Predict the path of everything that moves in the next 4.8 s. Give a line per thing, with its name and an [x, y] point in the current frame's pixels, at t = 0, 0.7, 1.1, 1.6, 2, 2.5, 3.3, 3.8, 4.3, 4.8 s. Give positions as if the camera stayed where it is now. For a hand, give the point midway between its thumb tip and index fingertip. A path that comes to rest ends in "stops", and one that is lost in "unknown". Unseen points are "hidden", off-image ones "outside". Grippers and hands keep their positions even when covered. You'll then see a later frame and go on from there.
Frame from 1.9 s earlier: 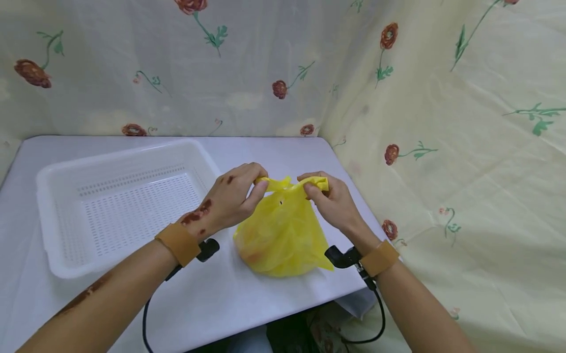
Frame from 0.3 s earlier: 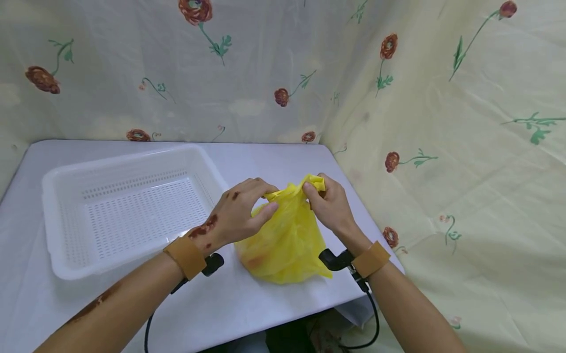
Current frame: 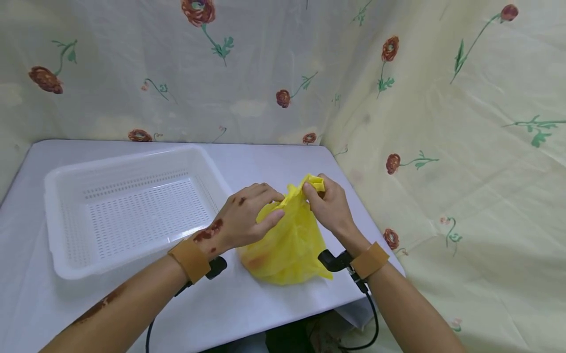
left hand: [294, 205] [300, 208] [301, 207] [303, 211] [303, 213] [302, 212] [302, 214] [301, 216] [299, 215] [292, 214]
right hand: [314, 187] [315, 189] [316, 190] [316, 191] [317, 193] [310, 203] [307, 210] stops

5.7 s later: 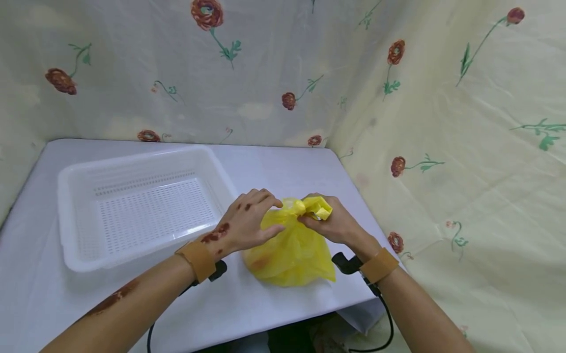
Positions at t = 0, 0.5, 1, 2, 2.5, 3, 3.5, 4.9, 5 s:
left hand: [294, 214] [302, 218] [303, 218] [298, 207] [299, 203] [300, 208] [303, 212] stops

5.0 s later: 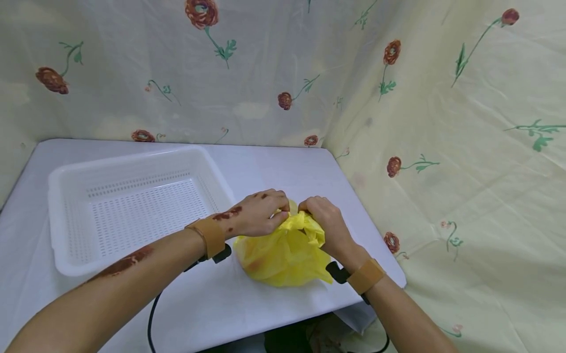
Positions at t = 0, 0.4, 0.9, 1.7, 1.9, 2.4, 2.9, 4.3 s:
left hand: [298, 214] [296, 210] [296, 209] [294, 209] [293, 208] [289, 207] [282, 205] [252, 207]
right hand: [308, 214] [305, 217] [321, 222] [324, 226] [324, 226] [326, 224] [330, 222] [339, 222]

